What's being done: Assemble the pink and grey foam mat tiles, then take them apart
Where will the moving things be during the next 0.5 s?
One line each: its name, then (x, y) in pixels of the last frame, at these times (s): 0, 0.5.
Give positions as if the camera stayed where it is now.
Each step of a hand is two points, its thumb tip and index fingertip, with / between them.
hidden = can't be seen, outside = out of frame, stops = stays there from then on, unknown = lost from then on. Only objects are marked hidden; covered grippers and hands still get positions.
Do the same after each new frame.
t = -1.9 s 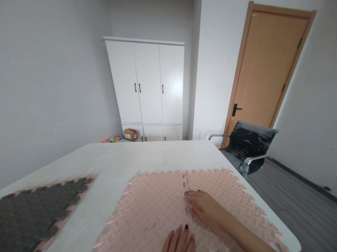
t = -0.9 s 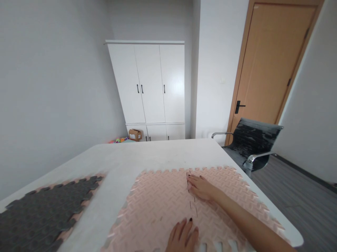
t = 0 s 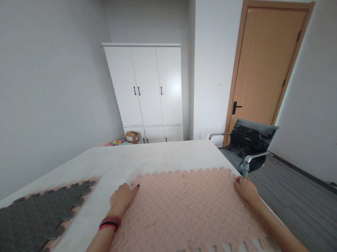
left hand: (137, 185)/(128, 190) (161, 177)/(161, 172)

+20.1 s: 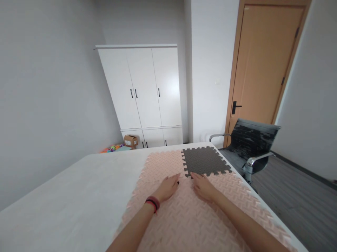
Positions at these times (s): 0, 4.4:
pink foam mat tile: (227, 203) (209, 194)
grey foam mat tile: (204, 160) (179, 148)
left hand: (177, 183)/(181, 176) (161, 210)/(158, 186)
right hand: (195, 186)/(191, 175) (232, 200)/(226, 195)

